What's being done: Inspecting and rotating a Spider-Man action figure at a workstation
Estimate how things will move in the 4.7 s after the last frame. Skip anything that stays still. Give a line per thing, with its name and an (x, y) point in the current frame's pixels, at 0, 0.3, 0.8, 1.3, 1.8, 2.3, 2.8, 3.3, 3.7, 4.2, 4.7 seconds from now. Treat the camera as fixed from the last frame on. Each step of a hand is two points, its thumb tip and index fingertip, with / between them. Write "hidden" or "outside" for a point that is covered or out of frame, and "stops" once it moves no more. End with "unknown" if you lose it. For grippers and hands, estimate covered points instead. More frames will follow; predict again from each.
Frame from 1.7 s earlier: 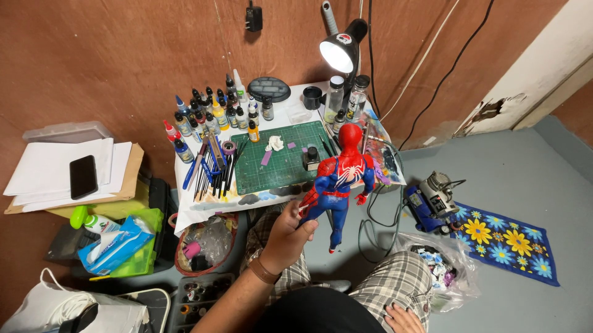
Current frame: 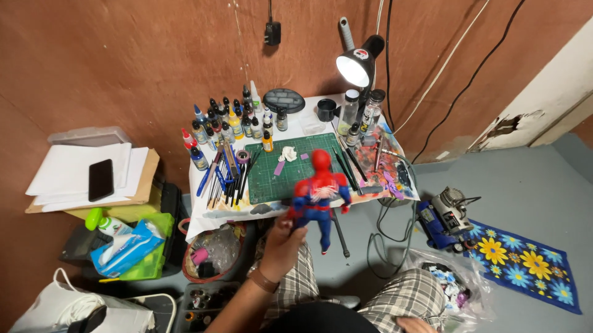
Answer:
Spider-Man action figure: (317, 201) (278, 195) (274, 186) (277, 179) (280, 178) (302, 198) (315, 218) (315, 217) (303, 205) (307, 199) (308, 194)
black bottle cap with applicator brush: (326, 164) (326, 164) (326, 162) (328, 154) (339, 151) (361, 159) (368, 198) (380, 223) (359, 239) (351, 245) (349, 233)
left hand: (304, 228)/(304, 221) (271, 224)/(274, 213) (263, 214)/(266, 203) (264, 207)/(267, 203) (268, 206)/(270, 205) (290, 218)/(293, 212) (301, 232)/(309, 220) (305, 242)/(309, 246) (311, 246)/(315, 243) (319, 240)/(317, 239) (317, 231)/(323, 230)
right hand: (403, 330)/(395, 321) (371, 210)/(369, 203) (320, 166)/(326, 158) (323, 157)/(328, 150) (338, 153)/(338, 150) (360, 168)/(362, 153) (367, 205)/(369, 190) (379, 232)/(383, 214) (354, 249)/(361, 226) (345, 256)/(358, 233) (342, 243)/(357, 224)

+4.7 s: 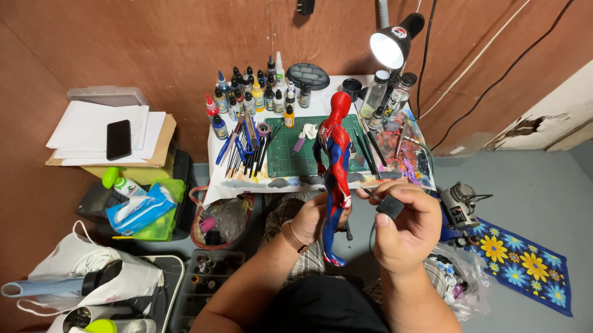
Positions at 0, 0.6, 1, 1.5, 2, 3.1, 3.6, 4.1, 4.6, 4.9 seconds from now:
Spider-Man action figure: (335, 169) (337, 170) (336, 169) (301, 171) (287, 183) (299, 161) (328, 150) (326, 133) (333, 130) (321, 121)
black bottle cap with applicator brush: (389, 206) (381, 203) (378, 202) (402, 148) (362, 140) (350, 140) stops
left hand: (341, 206)/(347, 206) (343, 195)/(347, 196) (331, 201)/(336, 199) (299, 201)/(304, 195) (279, 210)/(285, 208) (288, 193)/(285, 182) (314, 187)/(318, 186) (318, 185)/(323, 177) (333, 188)/(322, 179) (331, 176)/(314, 170)
right hand: (381, 215)/(397, 198) (371, 207)/(389, 195) (367, 205)/(387, 193) (393, 152)/(404, 140) (355, 145)/(358, 133) (348, 181)/(347, 173) (331, 212)/(324, 204) (328, 203)/(331, 193) (324, 179)/(326, 178) (318, 185)/(331, 171)

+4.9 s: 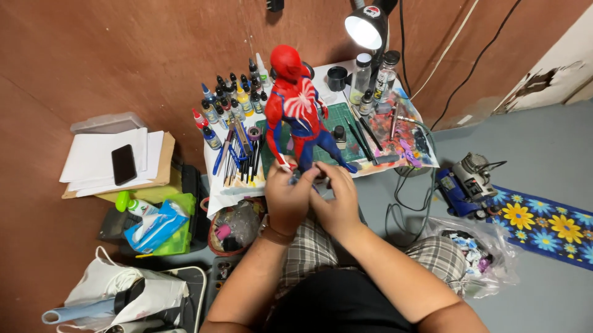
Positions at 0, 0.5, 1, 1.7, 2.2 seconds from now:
Spider-Man action figure: (300, 117) (259, 46) (254, 43) (274, 86) (294, 97)
left hand: (319, 170)/(301, 167) (272, 110)/(276, 101) (276, 96)/(272, 76) (283, 123)/(278, 116) (294, 131)/(291, 123)
right hand: (308, 181)/(318, 165) (380, 248)/(378, 241) (368, 252)/(367, 248) stops

